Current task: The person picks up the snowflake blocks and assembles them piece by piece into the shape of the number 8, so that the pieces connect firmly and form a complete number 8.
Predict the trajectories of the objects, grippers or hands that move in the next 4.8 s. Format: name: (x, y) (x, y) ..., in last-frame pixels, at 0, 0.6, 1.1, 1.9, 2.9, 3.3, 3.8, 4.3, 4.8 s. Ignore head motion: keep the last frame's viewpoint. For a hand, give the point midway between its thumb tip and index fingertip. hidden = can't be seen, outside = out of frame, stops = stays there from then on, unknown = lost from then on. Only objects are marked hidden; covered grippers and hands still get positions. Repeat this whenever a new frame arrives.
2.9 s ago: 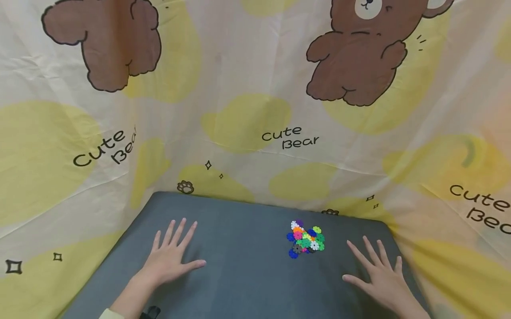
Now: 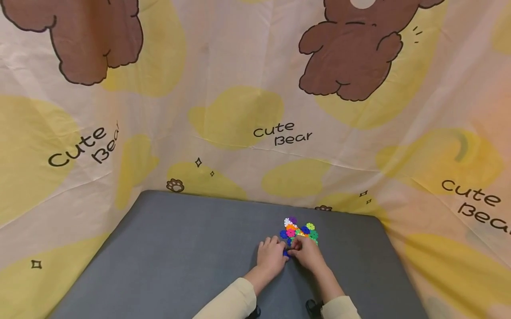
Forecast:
blue snowflake block: (286, 253) (273, 253) (267, 250) (266, 250) (264, 249) (264, 249) (264, 251) stops
dark brown snowflake block: (291, 247) (290, 246) (276, 250) stops
left hand: (283, 256) (267, 253) stops
right hand: (288, 251) (287, 248) (274, 252) stops

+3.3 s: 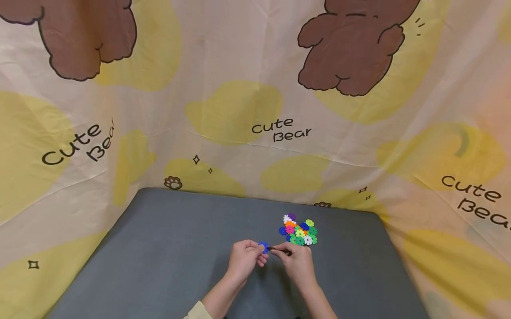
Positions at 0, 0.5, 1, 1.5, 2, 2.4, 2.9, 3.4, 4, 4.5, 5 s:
blue snowflake block: (263, 247) (263, 248) (265, 248) (266, 251) (259, 254) (252, 252) (251, 253) (252, 251) (250, 250) (252, 250) (255, 253)
white snowflake block: (308, 240) (308, 240) (308, 240) (308, 240) (308, 240) (308, 240) (308, 240) (308, 243) (293, 246) (278, 249) (274, 251)
right hand: (269, 250) (269, 251) (268, 252) (270, 251) (274, 251) (298, 238) (305, 238) (307, 243) (288, 244) (272, 244) (269, 246)

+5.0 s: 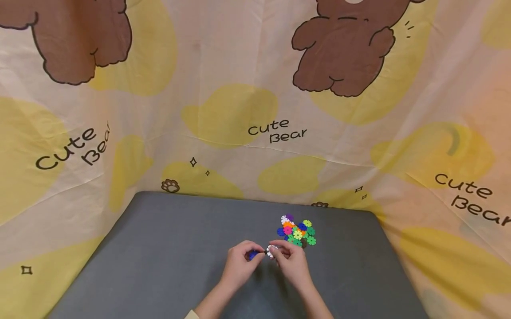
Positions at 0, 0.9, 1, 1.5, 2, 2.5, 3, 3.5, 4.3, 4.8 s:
blue snowflake block: (252, 254) (251, 256) (251, 256) (251, 254) (256, 271) (252, 270) stops
dark brown snowflake block: (263, 253) (263, 253) (263, 254) (261, 251) (261, 263) (257, 261) stops
white snowflake block: (271, 252) (270, 253) (269, 254) (268, 249) (265, 255) (262, 253) stops
green snowflake block: (311, 240) (311, 240) (311, 240) (311, 240) (311, 240) (311, 240) (311, 240) (310, 242) (297, 248) (283, 248)
right hand: (267, 247) (266, 247) (267, 247) (270, 246) (265, 251) (296, 239) (312, 240) (312, 245) (296, 250) (282, 250)

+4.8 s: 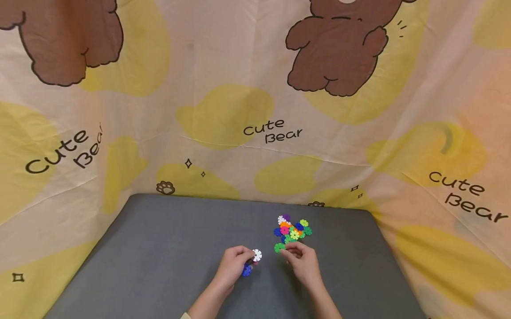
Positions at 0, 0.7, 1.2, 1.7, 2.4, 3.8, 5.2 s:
green snowflake block: (279, 248) (268, 253) (266, 256) (265, 256) (265, 258) (260, 253) (257, 252)
teal green snowflake block: (294, 244) (294, 244) (294, 244) (294, 244) (294, 244) (293, 243) (269, 250)
right hand: (279, 250) (267, 256) (264, 258) (265, 257) (264, 259) (292, 241) (268, 248)

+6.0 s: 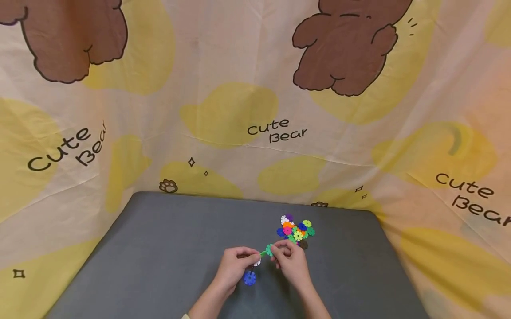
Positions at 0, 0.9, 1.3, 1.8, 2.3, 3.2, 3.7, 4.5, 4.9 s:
blue snowflake block: (250, 278) (251, 281) (266, 288) (265, 292) (263, 287) (251, 288) stops
dark brown snowflake block: (253, 269) (255, 272) (264, 277) (261, 282) (259, 278) (250, 278) stops
green snowflake block: (263, 253) (263, 257) (266, 260) (260, 263) (256, 259) stops
teal green snowflake block: (270, 250) (269, 254) (270, 253) (263, 254) (258, 251) (259, 252) stops
dark brown snowflake block: (303, 245) (303, 245) (303, 245) (303, 245) (303, 243) (290, 251) (270, 253) stops
right hand: (268, 248) (267, 251) (267, 249) (270, 248) (302, 240) (289, 252) (269, 254) stops

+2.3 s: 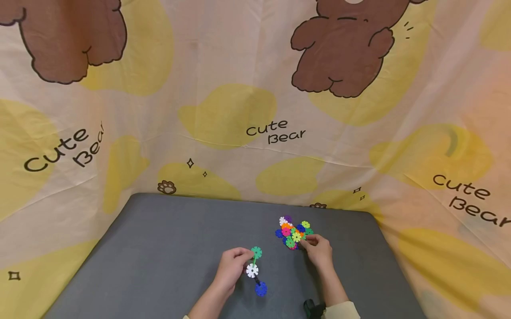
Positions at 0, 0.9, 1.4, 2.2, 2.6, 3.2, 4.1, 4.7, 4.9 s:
blue snowflake block: (261, 289) (249, 289) (244, 289) (244, 289) (246, 290) (249, 287) (248, 289) stops
dark brown snowflake block: (257, 280) (248, 279) (245, 279) stops
dark brown snowflake block: (301, 245) (289, 252) (268, 254) (266, 255) (266, 255) (259, 249) stops
light green snowflake block: (291, 242) (291, 242) (291, 242) (291, 242) (291, 242) (290, 243) (289, 245) (281, 251) (275, 253)
right hand: (301, 241) (287, 253) (267, 256) (265, 256) (264, 256) (284, 242) (285, 247) (281, 246) (273, 247)

